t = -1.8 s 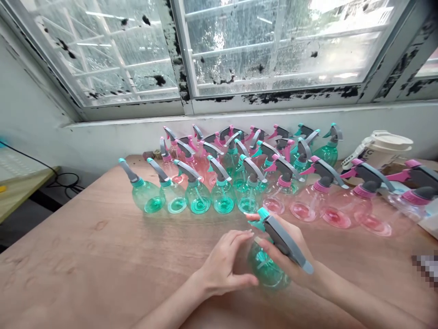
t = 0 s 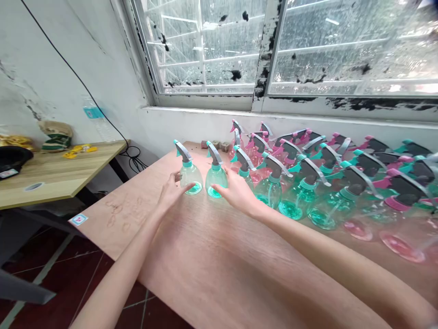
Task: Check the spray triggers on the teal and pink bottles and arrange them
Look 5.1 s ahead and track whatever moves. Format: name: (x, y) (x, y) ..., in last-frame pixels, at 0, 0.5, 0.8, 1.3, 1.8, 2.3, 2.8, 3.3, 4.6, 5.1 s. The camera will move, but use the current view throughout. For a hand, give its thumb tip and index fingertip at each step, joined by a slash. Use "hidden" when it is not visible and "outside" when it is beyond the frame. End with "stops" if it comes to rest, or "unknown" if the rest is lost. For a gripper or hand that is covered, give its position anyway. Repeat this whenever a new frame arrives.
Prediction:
teal spray bottle: (216, 176) (214, 176) (214, 207) (303, 253) (365, 272) (403, 256) (407, 254) (403, 256) (405, 261) (406, 263)
left hand: (195, 182)/(183, 172) (193, 183)/(183, 173) (194, 183)/(183, 172) (240, 233)/(233, 213) (381, 323)/(357, 247) (378, 268)/(358, 236) (330, 247)/(335, 238) (332, 248)/(335, 239) stops
right hand: (213, 184)/(219, 168) (208, 179)/(216, 167) (208, 215)/(217, 197) (299, 269)/(303, 236) (415, 284)/(378, 225) (405, 236)/(403, 228) (407, 235)/(400, 210) (401, 234)/(392, 217) (403, 238)/(389, 217) (409, 240)/(391, 215)

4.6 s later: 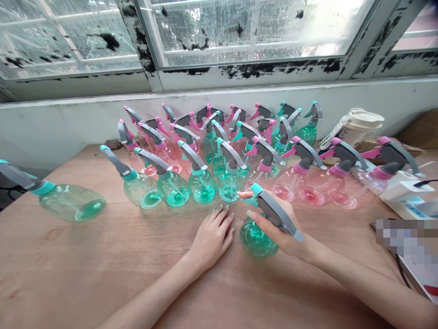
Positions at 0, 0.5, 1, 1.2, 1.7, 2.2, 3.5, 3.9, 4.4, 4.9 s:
right hand: (250, 215)/(243, 198) (252, 216)/(244, 196) (254, 214)/(251, 216) (254, 222)/(247, 210) (255, 222)/(248, 199) (255, 223)/(248, 208) (253, 226)/(245, 204) (255, 221)/(249, 212) (255, 225)/(246, 205) (255, 225)/(245, 205)

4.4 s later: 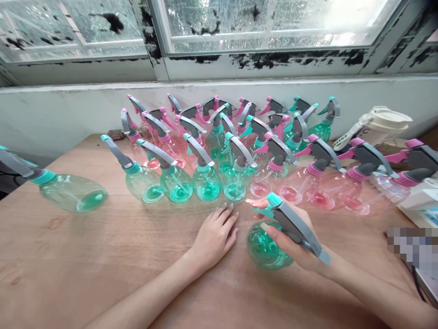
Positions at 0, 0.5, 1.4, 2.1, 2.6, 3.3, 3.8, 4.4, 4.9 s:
teal spray bottle: (271, 238) (270, 238) (272, 239) (273, 240) (237, 255) (99, 276) (102, 208) (107, 193) (107, 187)
teal spray bottle: (143, 181) (143, 181) (143, 181) (143, 181) (143, 181) (143, 181) (143, 188) (149, 201) (164, 248)
left hand: (236, 228)/(240, 216) (236, 229)/(240, 217) (235, 229)/(240, 217) (235, 229)/(240, 217) (238, 280)/(231, 238) (112, 292)/(87, 263) (112, 222)/(88, 208) (115, 207)/(90, 193) (101, 244)/(109, 220)
right hand: (264, 228)/(255, 206) (264, 228)/(254, 206) (263, 226)/(261, 220) (263, 226)/(254, 205) (221, 242)/(217, 222) (93, 293)/(110, 237) (112, 205)/(129, 169) (120, 212)/(129, 195) (141, 277)/(145, 255)

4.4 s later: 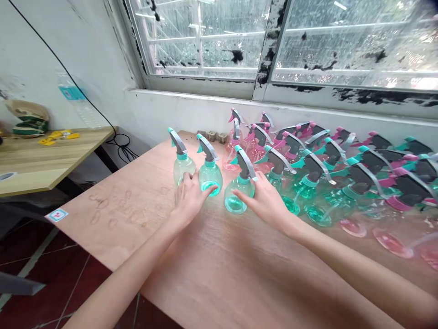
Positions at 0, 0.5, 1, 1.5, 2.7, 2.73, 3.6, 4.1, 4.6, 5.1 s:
teal spray bottle: (239, 190) (262, 237) (324, 262) (400, 279) (386, 258) (386, 258) (388, 263) (388, 264) (388, 266) (388, 268)
left hand: (214, 186)/(198, 169) (232, 211)/(223, 194) (346, 309)/(323, 246) (366, 312)/(351, 248) unknown
right hand: (235, 191)/(240, 179) (269, 252)/(269, 234) (362, 289)/(359, 258) (427, 260)/(422, 245) (401, 240)/(393, 224) (402, 241)/(393, 224) (406, 243)/(382, 220) (405, 244)/(382, 222) unknown

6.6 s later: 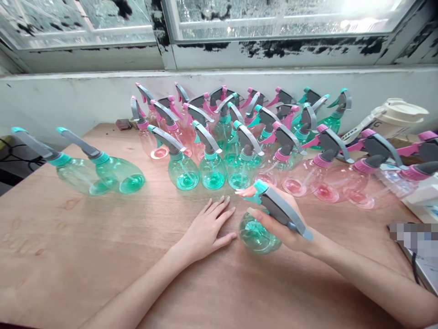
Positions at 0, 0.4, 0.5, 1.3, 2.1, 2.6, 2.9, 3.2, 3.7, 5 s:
teal spray bottle: (261, 225) (261, 225) (261, 225) (261, 225) (262, 226) (262, 226) (261, 226) (264, 227) (263, 227) (148, 190)
right hand: (253, 212)/(254, 211) (254, 213)/(255, 214) (254, 212)/(253, 213) (251, 216)/(250, 210) (254, 216)/(247, 210) (254, 216)/(245, 207) (253, 216)/(247, 208) (254, 214)/(256, 217) (255, 218)/(248, 199) (218, 237)/(216, 229)

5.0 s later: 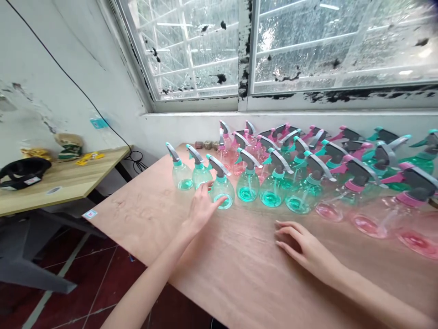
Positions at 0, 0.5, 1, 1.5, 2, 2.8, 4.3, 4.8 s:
teal spray bottle: (222, 188) (222, 179) (222, 176) stops
teal spray bottle: (248, 182) (248, 182) (248, 182) (246, 179) (244, 179) (319, 234) (346, 233) (346, 235)
left hand: (225, 195)/(215, 182) (225, 183)/(214, 171) (224, 181)/(214, 170) (253, 187)/(238, 172) (254, 181)/(236, 170) (335, 250)/(315, 223) (302, 239)/(301, 222) (301, 238)/(301, 221)
right hand: (281, 243)/(277, 236) (309, 279)/(300, 246) (309, 277)/(299, 244) (308, 277)/(299, 244) (310, 278)/(299, 247) (323, 232)/(320, 196) (350, 219)/(338, 194) (350, 208)/(342, 208)

